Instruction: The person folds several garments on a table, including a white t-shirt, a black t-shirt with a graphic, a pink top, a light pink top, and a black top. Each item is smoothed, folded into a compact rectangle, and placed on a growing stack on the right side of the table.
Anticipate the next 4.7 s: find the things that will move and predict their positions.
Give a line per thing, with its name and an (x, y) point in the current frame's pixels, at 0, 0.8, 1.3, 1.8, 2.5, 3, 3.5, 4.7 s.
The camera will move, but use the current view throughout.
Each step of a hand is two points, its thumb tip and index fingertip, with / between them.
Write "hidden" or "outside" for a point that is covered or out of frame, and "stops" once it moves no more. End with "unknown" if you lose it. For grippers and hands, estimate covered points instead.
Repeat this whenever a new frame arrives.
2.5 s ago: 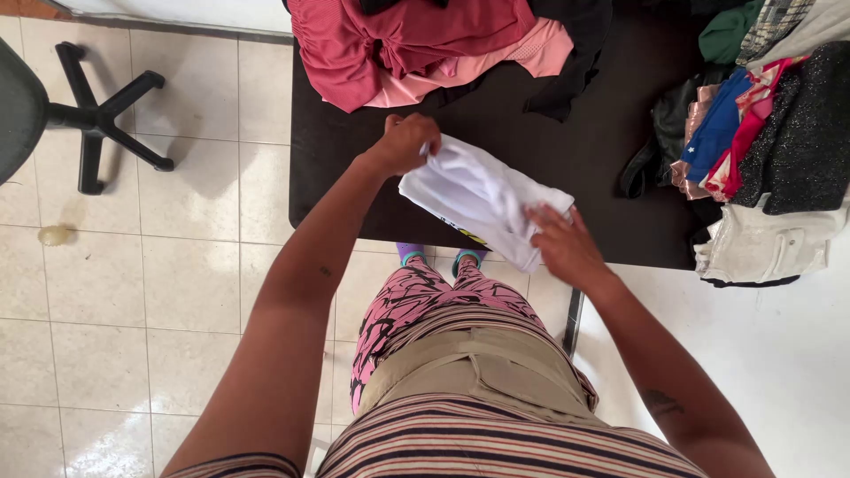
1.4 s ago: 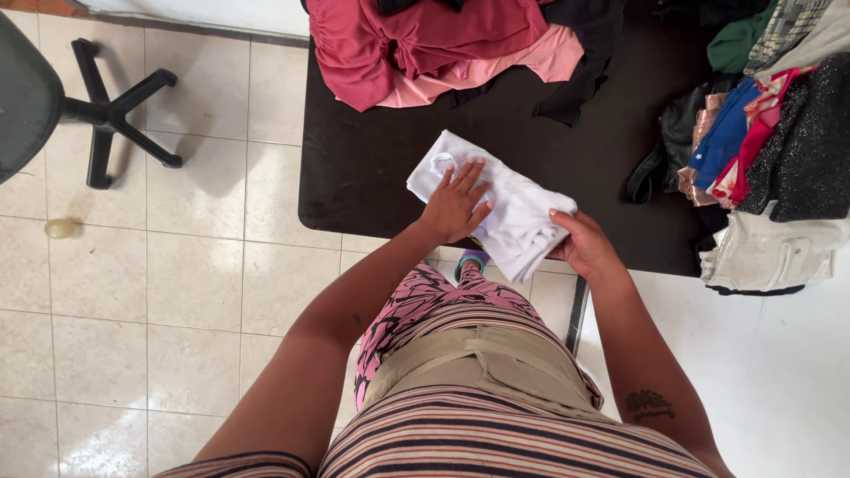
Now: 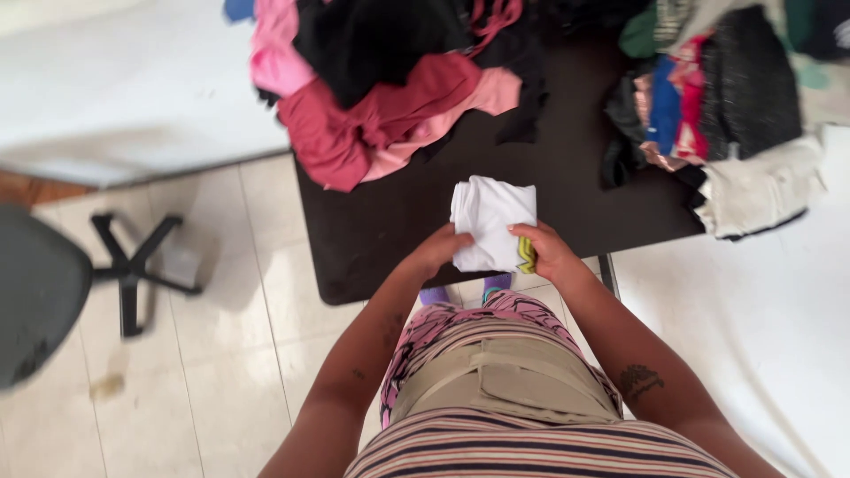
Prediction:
white t-shirt with yellow logo: (494, 224) (825, 185) (788, 180) (794, 177) (782, 187) stops
black t-shirt with face graphic: (376, 40) (376, 40) (376, 40) (376, 40) (376, 40) (379, 37) (478, 137) (468, 192)
left hand: (479, 236)/(475, 227) (516, 206)/(519, 211) (541, 197)/(539, 203) (533, 212)/(532, 212) (397, 144)/(393, 156) (371, 84)/(366, 88) (512, 205)/(506, 200) (548, 223)/(542, 207)
right hand: (507, 231)/(510, 221) (830, 213)/(832, 194) (776, 189)/outside (752, 156)/(808, 142) (594, 126)/(591, 114) (545, 202)/(534, 179) (519, 193)/(509, 185) (523, 230)/(504, 193)

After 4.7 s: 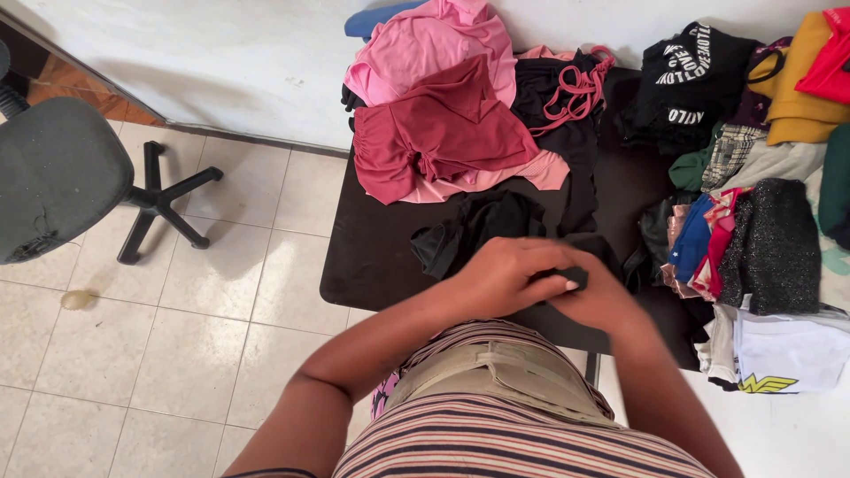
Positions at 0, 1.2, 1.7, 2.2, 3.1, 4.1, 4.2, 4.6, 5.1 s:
black t-shirt with face graphic: (498, 236) (566, 224) (534, 127) (537, 258) (515, 254) (495, 259) (496, 260) (506, 261) (498, 257)
left hand: (564, 285)/(563, 269) (335, 146)/(340, 135) (191, 39)/(180, 47) (339, 266)/(321, 279) (363, 207)/(354, 214) (305, 249)/(301, 242) (296, 244)/(292, 237) (294, 257)/(296, 270) (320, 257)/(331, 272)

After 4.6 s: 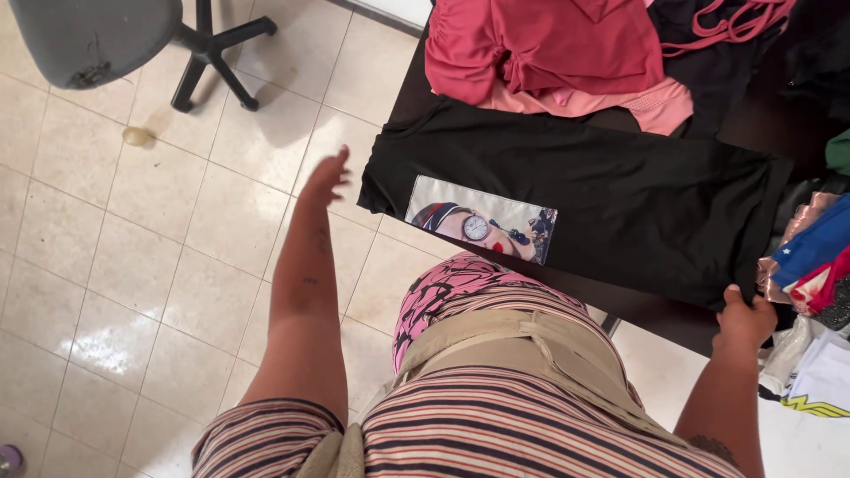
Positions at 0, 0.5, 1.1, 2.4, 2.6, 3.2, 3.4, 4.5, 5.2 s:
black t-shirt with face graphic: (571, 199) (570, 199) (513, 174) (483, 179) (508, 183) (567, 201) (568, 199) (551, 193) (551, 199)
left hand: (346, 147)/(346, 161) (374, 154)/(382, 172) (521, 187)/(522, 186) (432, 185)/(419, 176) (474, 190)/(463, 180) (536, 218)/(517, 198) (531, 223)/(512, 206) (460, 178)/(441, 148) (492, 137)/(480, 135)
right hand: (733, 282)/(748, 288) (729, 278)/(752, 259) (550, 243)/(555, 222) (563, 202)/(581, 197) (613, 222)/(635, 220) (614, 202)/(636, 202) (587, 183)/(607, 183) (656, 222)/(683, 221) (635, 229)/(644, 231)

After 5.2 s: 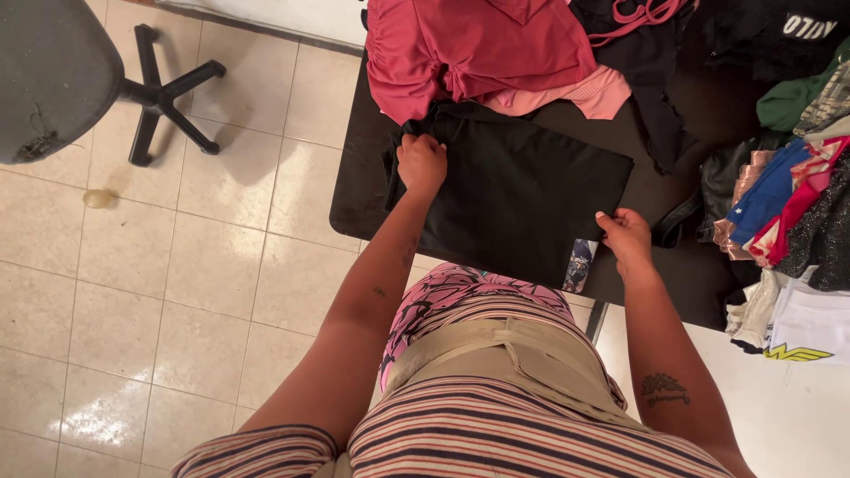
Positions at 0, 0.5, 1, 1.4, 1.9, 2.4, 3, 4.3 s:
black t-shirt with face graphic: (511, 197) (511, 197) (554, 201) (501, 184) (489, 187) (487, 183) (491, 180) (535, 203)
left hand: (443, 146)/(432, 146) (427, 135)/(416, 124) (484, 227)/(496, 197) (503, 166)/(530, 181) (436, 175)/(434, 175) (459, 135)/(460, 126) (452, 172)/(420, 168) (517, 186)/(504, 164)
right hand: (596, 212)/(606, 212) (598, 211)/(605, 212) (656, 207)/(659, 199) (513, 182)/(522, 167) (529, 214)/(539, 193) (545, 153)/(551, 138) (529, 185)/(544, 187) (571, 207)/(587, 191)

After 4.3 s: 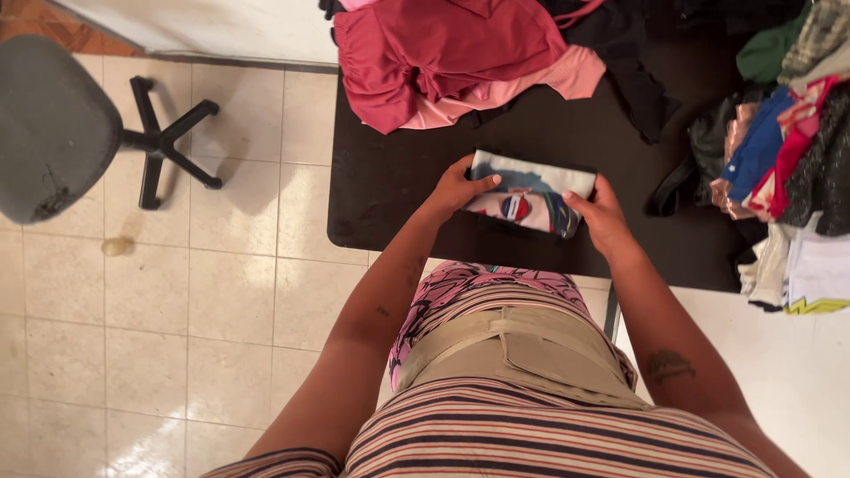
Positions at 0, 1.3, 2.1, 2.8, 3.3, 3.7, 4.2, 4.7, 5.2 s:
black t-shirt with face graphic: (527, 194) (813, 163) outside outside stops
dark pink ruched top: (445, 56) (445, 56) (445, 56) (445, 56) (445, 56) (435, 40) (463, 147) (527, 163) (588, 169)
left hand: (505, 179)/(491, 160) (810, 92)/(842, 54) outside (536, 175)/(536, 184) (477, 188)/(477, 186) (432, 190)/(432, 190) (450, 128)/(469, 140) (557, 208)/(546, 175) (482, 220)/(475, 208)
right hand: (562, 193)/(575, 175) (834, 228)/outside (819, 129)/outside (795, 114)/outside (505, 121)/(497, 100) (468, 105)/(468, 83) (504, 225)/(491, 217) (563, 178)/(575, 113) (688, 148)/(710, 134)

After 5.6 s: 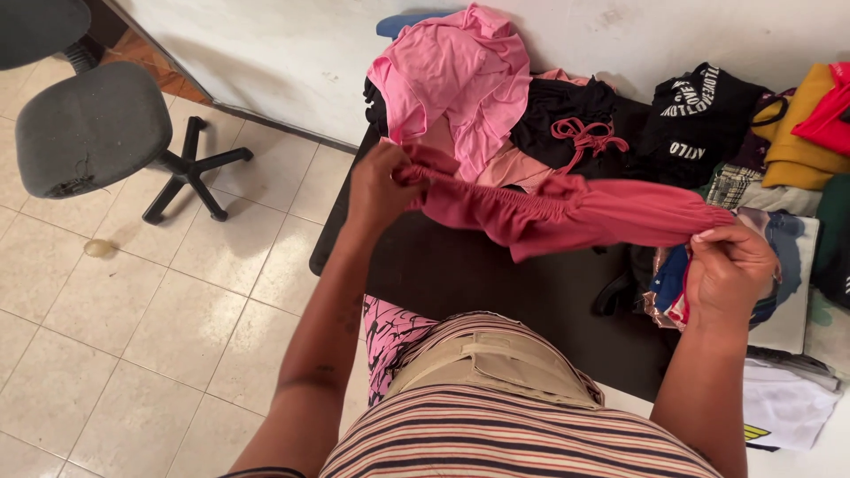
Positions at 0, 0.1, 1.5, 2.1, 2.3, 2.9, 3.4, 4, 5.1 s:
dark pink ruched top: (558, 212) (558, 208) (508, 255) (512, 252) (524, 248) (533, 240) (530, 245) (521, 230) (547, 218)
left hand: (419, 187)/(398, 179) (417, 183)/(402, 172) (424, 263)/(420, 254) (421, 245)/(438, 226) (424, 234)/(418, 231) (417, 193)/(422, 202) (428, 248)/(439, 212) (416, 189)/(422, 169) (468, 136)/(469, 138)
right hand: (691, 233)/(704, 234) (691, 234)/(706, 233) (587, 293)/(596, 269) (616, 268)/(606, 252) (623, 257)/(619, 240) (656, 226)/(650, 226) (636, 246)/(624, 231) (633, 260)/(626, 239) (668, 174)/(663, 180)

